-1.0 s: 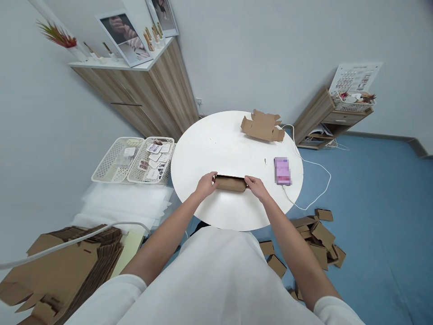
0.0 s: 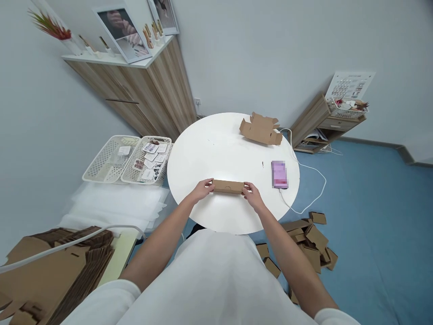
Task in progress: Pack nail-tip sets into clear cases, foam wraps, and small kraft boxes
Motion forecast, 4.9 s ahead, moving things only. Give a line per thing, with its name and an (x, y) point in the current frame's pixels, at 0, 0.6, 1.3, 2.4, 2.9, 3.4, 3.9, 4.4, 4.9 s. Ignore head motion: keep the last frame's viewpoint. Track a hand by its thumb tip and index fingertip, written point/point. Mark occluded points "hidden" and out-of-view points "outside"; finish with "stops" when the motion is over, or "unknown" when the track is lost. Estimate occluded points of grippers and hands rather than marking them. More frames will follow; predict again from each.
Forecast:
small folded kraft box: (228, 187) (229, 198) (226, 206) (291, 224) (375, 265) hidden hidden hidden hidden
left hand: (214, 186)/(215, 180) (217, 205)/(214, 199) (213, 208)/(213, 198) (280, 223)/(278, 205) (352, 262)/(347, 243) (292, 226)/(287, 219) (248, 227)/(244, 222) (206, 212)/(206, 206) (164, 207)/(163, 203)
right hand: (244, 190)/(244, 184) (242, 208)/(244, 205) (235, 216)/(242, 210) (295, 242)/(307, 236) (362, 286)/(385, 298) (310, 229)/(314, 219) (271, 185)/(275, 177) (238, 190)/(240, 182) (192, 196)/(189, 191)

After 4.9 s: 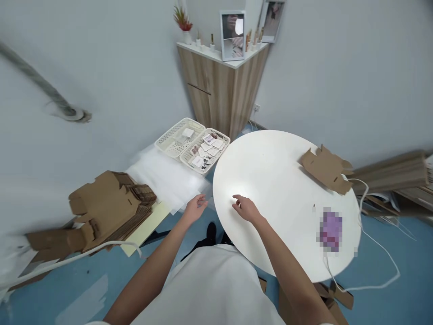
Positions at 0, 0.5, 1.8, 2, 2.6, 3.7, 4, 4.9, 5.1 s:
white card of purple nail tips: hidden (206, 135) (203, 136) (202, 137) (223, 170) (265, 223) (240, 197) (225, 184) (225, 178)
left hand: (207, 201)/(206, 196) (202, 178)/(200, 175) (206, 142)/(206, 142) (202, 143)/(202, 142) (218, 173)/(218, 171) (253, 229)/(262, 211) (231, 201)/(238, 188) (215, 191)/(221, 180) (216, 186)/(221, 175)
right hand: (235, 204)/(232, 197) (214, 179)/(212, 176) (212, 142)/(213, 143) (210, 142)/(211, 143) (230, 176)/(232, 175) (265, 237)/(272, 220) (242, 208)/(247, 194) (225, 196)/(232, 188) (224, 187)/(231, 181)

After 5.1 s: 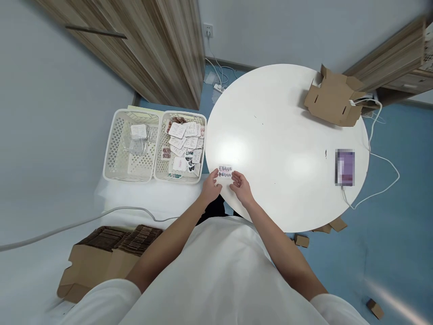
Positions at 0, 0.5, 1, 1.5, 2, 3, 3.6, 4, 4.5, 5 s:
white card of purple nail tips: (225, 172) (222, 164) stops
clear hinged plastic case: hidden hidden hidden hidden hidden (133, 145) (171, 171) (261, 209) (278, 225) (284, 221)
left hand: (220, 186)/(218, 169) (217, 176)/(215, 159) (208, 187)/(206, 174) (176, 205)/(171, 196) (138, 166)/(127, 160) (133, 155)/(128, 150) (158, 175)/(154, 171) (255, 206)/(250, 194) (279, 215)/(275, 203) (278, 234)/(280, 207)
right hand: (231, 186)/(234, 172) (226, 178)/(230, 164) (240, 196)/(239, 187) (219, 200)/(216, 193) (150, 159)/(144, 153) (137, 147)/(134, 135) (184, 172)/(187, 169) (276, 213)/(272, 198) (291, 228)/(290, 223) (295, 234)/(293, 223)

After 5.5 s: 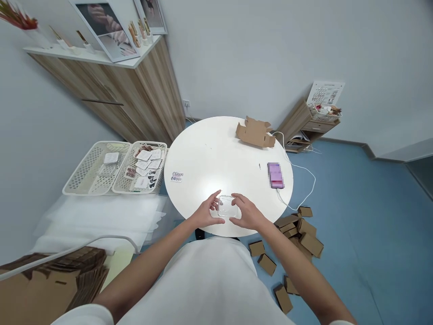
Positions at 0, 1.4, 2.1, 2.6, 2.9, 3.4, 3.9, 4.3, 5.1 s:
clear hinged plastic case: (227, 207) (239, 202) (240, 202) (238, 196) (237, 196) (233, 198) (232, 200) (233, 200) (233, 190)
left hand: (224, 221)/(222, 191) (237, 216)/(234, 191) (239, 215)/(236, 193) (232, 204)/(230, 195) (231, 208)/(229, 200) (228, 208)/(225, 200) (228, 213)/(226, 205) (228, 214)/(229, 209) (225, 210)/(222, 201)
right hand: (232, 220)/(231, 206) (243, 217)/(243, 202) (246, 214)/(245, 200) (244, 206)/(244, 193) (245, 183)/(242, 189) (243, 206)/(241, 200) (242, 209)/(240, 202) (242, 212)/(239, 205) (241, 203)/(241, 195)

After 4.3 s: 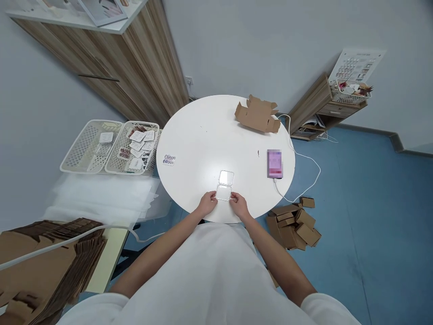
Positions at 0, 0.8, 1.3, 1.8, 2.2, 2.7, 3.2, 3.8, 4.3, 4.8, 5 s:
white card of purple nail tips: (169, 160) (169, 160) (169, 160) (167, 159) (170, 161) (174, 163) (219, 184) (225, 183) (225, 184) (226, 185) (226, 188)
clear hinged plastic case: (225, 188) (226, 177) (226, 177) (226, 177) (226, 177) (226, 177) (226, 177) (226, 177) (226, 177) (226, 180) (227, 183)
left hand: (217, 202)/(219, 197) (215, 197)/(213, 188) (165, 187)/(166, 180) (162, 167)/(166, 153) (163, 167)/(168, 156) (168, 171)/(171, 157) (213, 191)/(217, 177) (219, 190)/(222, 177) (219, 192)/(222, 177) (219, 189)/(220, 185) (220, 190)/(219, 187)
right hand: (232, 201)/(231, 193) (232, 192)/(234, 184) (214, 189)/(218, 181) (175, 168)/(178, 157) (175, 167)/(178, 158) (179, 170)/(179, 156) (223, 193)/(225, 179) (228, 192)/(230, 180) (229, 193)/(231, 179) (230, 193)/(230, 178) (231, 198)/(233, 182)

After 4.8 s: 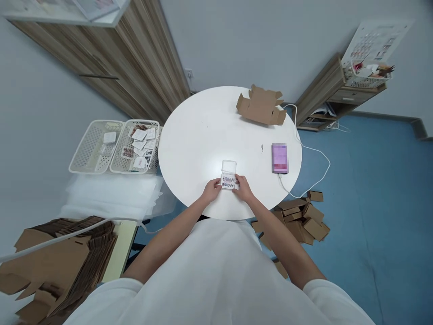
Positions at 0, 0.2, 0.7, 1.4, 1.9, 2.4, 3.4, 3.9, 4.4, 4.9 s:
white card of purple nail tips: (229, 181) (228, 184) (234, 186) (229, 184) (229, 186) (215, 185) (170, 155) stops
clear hinged plastic case: (229, 176) (229, 179) (234, 180) (229, 183) (229, 185) (215, 185) (170, 155) stops
left hand: (221, 186)/(223, 181) (222, 187)/(221, 183) (227, 187)/(225, 182) (221, 186)/(220, 182) (221, 191)/(221, 183) (208, 192)/(205, 181) (168, 166)/(166, 156) (164, 172)/(159, 161) (139, 217)/(138, 208) (120, 209)/(120, 205)
right hand: (233, 189)/(233, 174) (234, 194)/(235, 178) (245, 172)/(244, 167) (241, 186)/(239, 178) (239, 190)/(239, 185) (221, 188)/(225, 183) (174, 161)/(179, 154) (175, 165)/(182, 154) (150, 192)/(146, 186) (126, 204)/(124, 197)

